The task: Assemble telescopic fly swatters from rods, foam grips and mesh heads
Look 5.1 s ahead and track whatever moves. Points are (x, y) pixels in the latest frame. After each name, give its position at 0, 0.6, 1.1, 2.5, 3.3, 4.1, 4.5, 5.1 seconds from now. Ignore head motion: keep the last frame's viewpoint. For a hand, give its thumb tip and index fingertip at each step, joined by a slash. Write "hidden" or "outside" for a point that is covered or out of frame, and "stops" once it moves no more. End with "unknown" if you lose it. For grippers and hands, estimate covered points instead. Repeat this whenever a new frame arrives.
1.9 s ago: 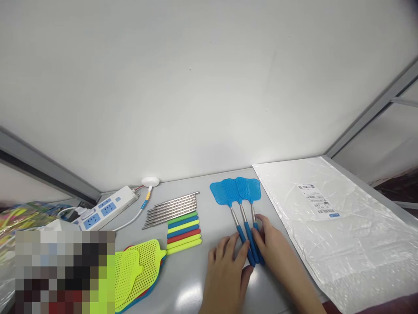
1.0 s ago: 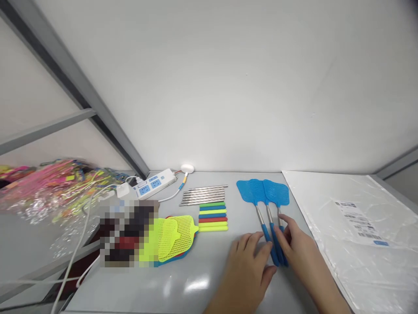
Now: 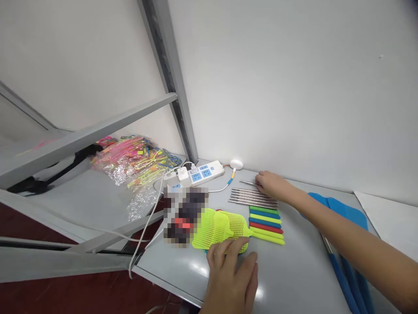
telescopic metal rod: (256, 184) (330, 203) outside (397, 311) (330, 261) (326, 267) (331, 273) (228, 258)
neon yellow foam grip: (267, 239) (274, 258) outside (320, 296) (306, 280) (310, 282) (310, 283) (228, 301)
left hand: (253, 264)/(258, 256) (272, 267)/(276, 258) outside (353, 313)/outside (323, 286)/(328, 292) (330, 287)/(336, 289) (330, 291)/(338, 290) (242, 305)/(243, 297)
right hand: (260, 184)/(259, 186) (338, 211)/(335, 206) outside outside (354, 286)/outside (331, 276)/(330, 310) (332, 283)/(329, 312) (270, 302)/(257, 272)

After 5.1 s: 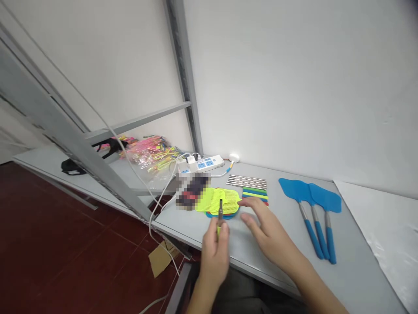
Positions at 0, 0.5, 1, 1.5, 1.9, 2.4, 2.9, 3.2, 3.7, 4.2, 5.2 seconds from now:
telescopic metal rod: (221, 211) (190, 211) (207, 211) (262, 235) (311, 279) (323, 292) (329, 296) (327, 295) (323, 292) (328, 298) (295, 265)
neon yellow foam grip: (219, 232) (187, 230) (200, 234) (245, 253) (284, 287) (290, 296) (290, 295) (288, 293) (287, 293) (288, 294) (267, 271)
neon yellow mesh swatter head: (211, 201) (208, 202) (215, 198) (323, 220) (392, 277) (417, 293) outside (416, 293) (408, 287) (413, 286) (371, 259)
left hand: (226, 224)/(229, 230) (193, 220)/(199, 230) (206, 224)/(211, 236) (260, 248)/(258, 261) (307, 291)/(297, 305) (309, 300)/(295, 312) (311, 302)/(296, 311) (309, 300)/(295, 308) (307, 300)/(297, 301) (308, 302)/(300, 300) (285, 276)/(276, 285)
right hand: (243, 216)/(237, 206) (202, 218)/(205, 191) (211, 211)/(210, 184) (332, 209)/(326, 206) outside outside outside outside outside outside/(405, 283) (345, 263)/(336, 262)

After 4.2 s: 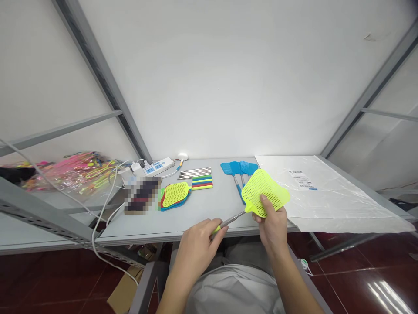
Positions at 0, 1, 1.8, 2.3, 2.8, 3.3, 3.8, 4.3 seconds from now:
telescopic metal rod: (233, 219) (219, 212) (226, 220) (228, 218) (228, 224) (233, 224) (236, 218) (247, 211)
neon yellow foam grip: (215, 230) (204, 225) (213, 229) hidden hidden hidden hidden (188, 249)
neon yellow mesh swatter head: (264, 194) (250, 190) (257, 197) (257, 195) (251, 200) (262, 197) (269, 189) (291, 176)
left hand: (224, 227)/(224, 232) (213, 221)/(211, 231) (220, 228)/(219, 236) (221, 227)/(220, 233) (227, 227)/(231, 230) (228, 229)/(229, 244) (225, 228)/(226, 237) (223, 229)/(223, 239)
right hand: (262, 195)/(261, 194) (239, 196)/(238, 199) (244, 203)/(244, 211) (244, 204)/(243, 211) (232, 214)/(233, 222) (239, 211)/(240, 219) (234, 215)/(233, 220) (235, 214)/(231, 219)

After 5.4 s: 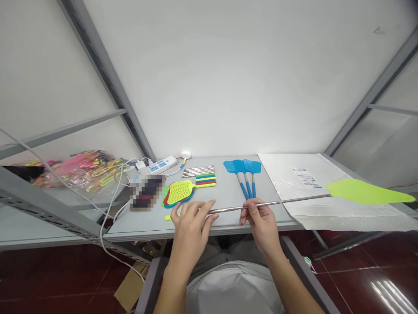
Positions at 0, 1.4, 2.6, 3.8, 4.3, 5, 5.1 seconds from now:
telescopic metal rod: (265, 204) (258, 199) (270, 205) (269, 205) (226, 204) (235, 203) (242, 197)
neon yellow foam grip: (185, 215) (126, 217) (155, 215) (202, 212) (154, 214) (214, 212) (220, 209)
neon yellow mesh swatter head: (366, 192) (365, 185) (384, 191) (331, 196) (301, 194) (270, 189) (274, 180)
left hand: (214, 216)/(216, 206) (150, 210)/(165, 205) (134, 209)/(145, 211) (196, 207)/(203, 209) (147, 210)/(148, 209) (198, 207)/(205, 214) (205, 206)/(215, 210)
right hand: (250, 203)/(245, 206) (283, 190)/(278, 193) (331, 192)/(326, 198) (243, 203)/(238, 203) (292, 189)/(277, 189) (253, 192)/(240, 182) (259, 184)/(246, 176)

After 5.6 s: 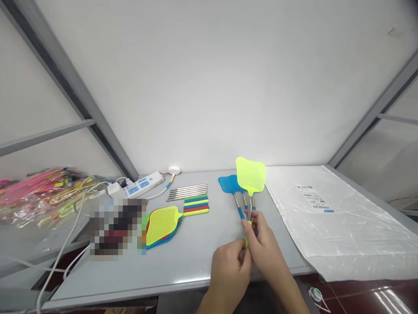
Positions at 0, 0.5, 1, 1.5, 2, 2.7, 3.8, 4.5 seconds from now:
telescopic metal rod: (250, 209) (247, 197) (238, 198) (239, 200) (241, 201) (238, 200) stops
neon yellow foam grip: (248, 235) (254, 226) hidden hidden hidden (248, 225) (241, 226) (243, 234)
neon yellow mesh swatter head: (251, 175) (242, 175) (233, 180) stops
left hand: (250, 247)/(249, 264) (236, 226)/(242, 226) (242, 237)/(245, 219) (244, 237)/(245, 220) (245, 237)/(245, 220) (244, 237)/(245, 221) (246, 234)/(243, 211) (237, 227)/(240, 210)
right hand: (244, 220)/(242, 215) (248, 203)/(247, 210) (242, 205)/(240, 197) (243, 207)/(241, 201) (244, 209)/(243, 203) (246, 206)/(244, 201) (250, 215)/(249, 209) (241, 208)/(237, 205)

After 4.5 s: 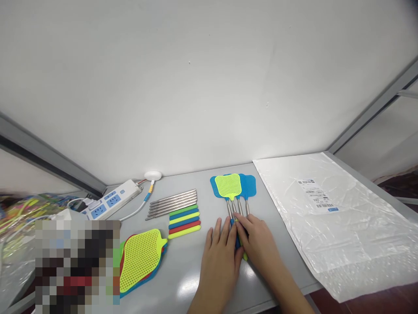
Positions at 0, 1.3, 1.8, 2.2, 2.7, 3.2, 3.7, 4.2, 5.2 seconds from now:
telescopic metal rod: (174, 195) (174, 195) (175, 199) (171, 185) (205, 219) (236, 236) (211, 249) (179, 267) outside
neon yellow foam grip: (184, 232) (184, 232) (187, 239) (192, 241) (214, 261) (205, 270) (196, 269) (194, 274) (189, 283)
left hand: (236, 246)/(238, 224) (169, 273)/(174, 255) (180, 267)/(178, 248) (187, 259)/(185, 251) (205, 277)/(213, 266) (205, 273)/(203, 275) (195, 276)/(202, 275) (186, 283)/(196, 281) (191, 293)/(197, 293)
right hand: (239, 223)/(234, 216) (210, 240)/(206, 238) (169, 201)/(172, 200) (173, 189)/(173, 189) (189, 230)/(187, 231) (223, 233)/(221, 240) (192, 253)/(187, 271) (164, 273)/(153, 295) outside

